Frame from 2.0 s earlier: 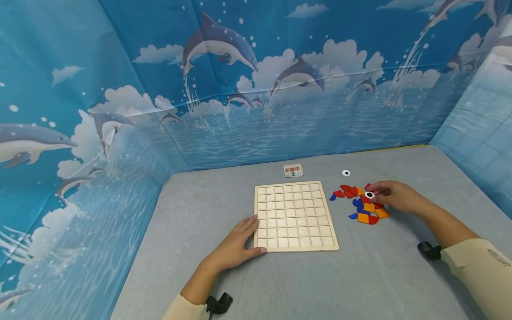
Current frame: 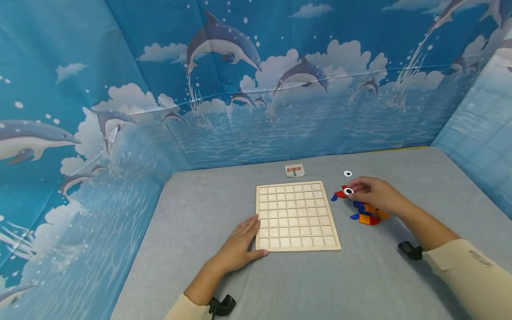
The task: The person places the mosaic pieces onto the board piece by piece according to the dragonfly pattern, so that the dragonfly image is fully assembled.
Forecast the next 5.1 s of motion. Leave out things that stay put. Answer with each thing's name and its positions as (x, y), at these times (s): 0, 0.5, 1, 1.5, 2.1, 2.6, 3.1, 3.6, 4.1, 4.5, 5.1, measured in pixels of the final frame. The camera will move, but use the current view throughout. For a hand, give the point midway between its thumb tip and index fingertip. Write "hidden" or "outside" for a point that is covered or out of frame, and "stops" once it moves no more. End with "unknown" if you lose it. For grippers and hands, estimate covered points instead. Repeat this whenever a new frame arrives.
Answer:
white eye tile: (348, 191) (331, 193) (313, 194) (295, 196) (286, 194) (282, 193) stops
right hand: (355, 193) (338, 194) (320, 196) (303, 199) (294, 196) (288, 195) (288, 195) (288, 197) (287, 195) (290, 190) (307, 177)

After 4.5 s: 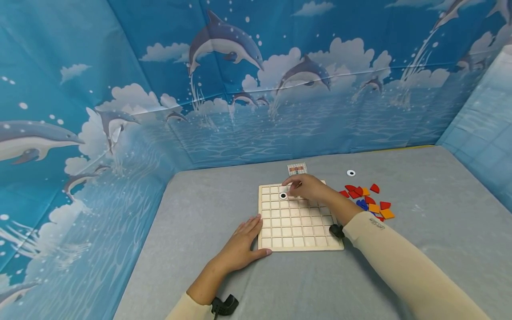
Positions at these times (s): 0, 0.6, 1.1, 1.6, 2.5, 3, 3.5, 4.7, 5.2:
white eye tile: (351, 172) (351, 172) (351, 172) (351, 172) (351, 172) (351, 173) (350, 173) (337, 173) (322, 175)
right hand: (293, 189) (310, 177) (326, 168) (340, 166) (355, 170) (359, 172) (359, 175) (345, 174) (331, 176)

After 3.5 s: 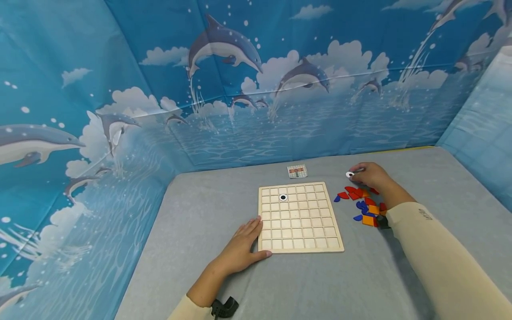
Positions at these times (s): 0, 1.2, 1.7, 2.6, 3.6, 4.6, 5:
white eye tile: (350, 174) (336, 174) (322, 176) (304, 183) (294, 194) stops
right hand: (359, 176) (344, 175) (330, 177) (311, 184) (301, 196) stops

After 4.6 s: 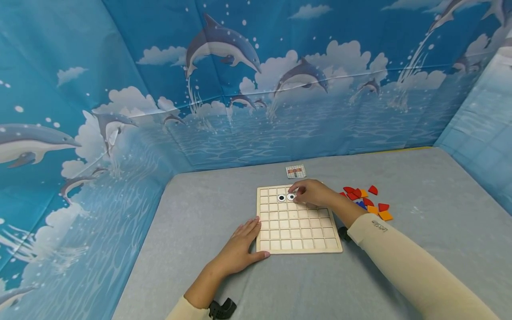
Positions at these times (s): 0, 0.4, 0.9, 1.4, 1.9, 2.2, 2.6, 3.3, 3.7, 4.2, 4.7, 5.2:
right hand: (298, 197) (300, 193) (310, 182) (327, 176) (342, 178) (350, 180) (359, 184) (364, 189) stops

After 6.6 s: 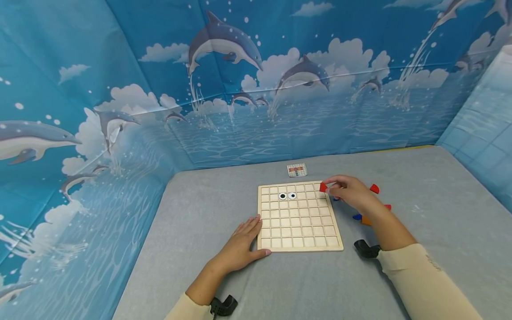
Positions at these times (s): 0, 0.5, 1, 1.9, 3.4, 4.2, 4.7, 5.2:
red quarter-circle tile: (323, 188) (308, 193) (300, 197) (295, 201) (293, 203) stops
right hand: (332, 186) (317, 192) (308, 196) (305, 201) (302, 204) (303, 205) (302, 205) (304, 200)

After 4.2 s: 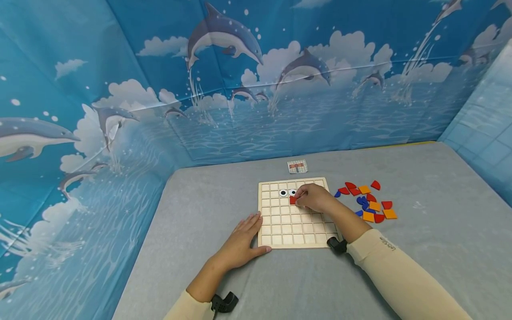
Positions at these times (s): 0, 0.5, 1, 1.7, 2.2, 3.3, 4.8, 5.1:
red quarter-circle tile: (350, 186) (350, 186) (350, 186) hidden hidden (349, 185) (336, 181) (326, 183)
right hand: (304, 201) (303, 201) (305, 197) (326, 179) (342, 174) (356, 184) (342, 181) (332, 182)

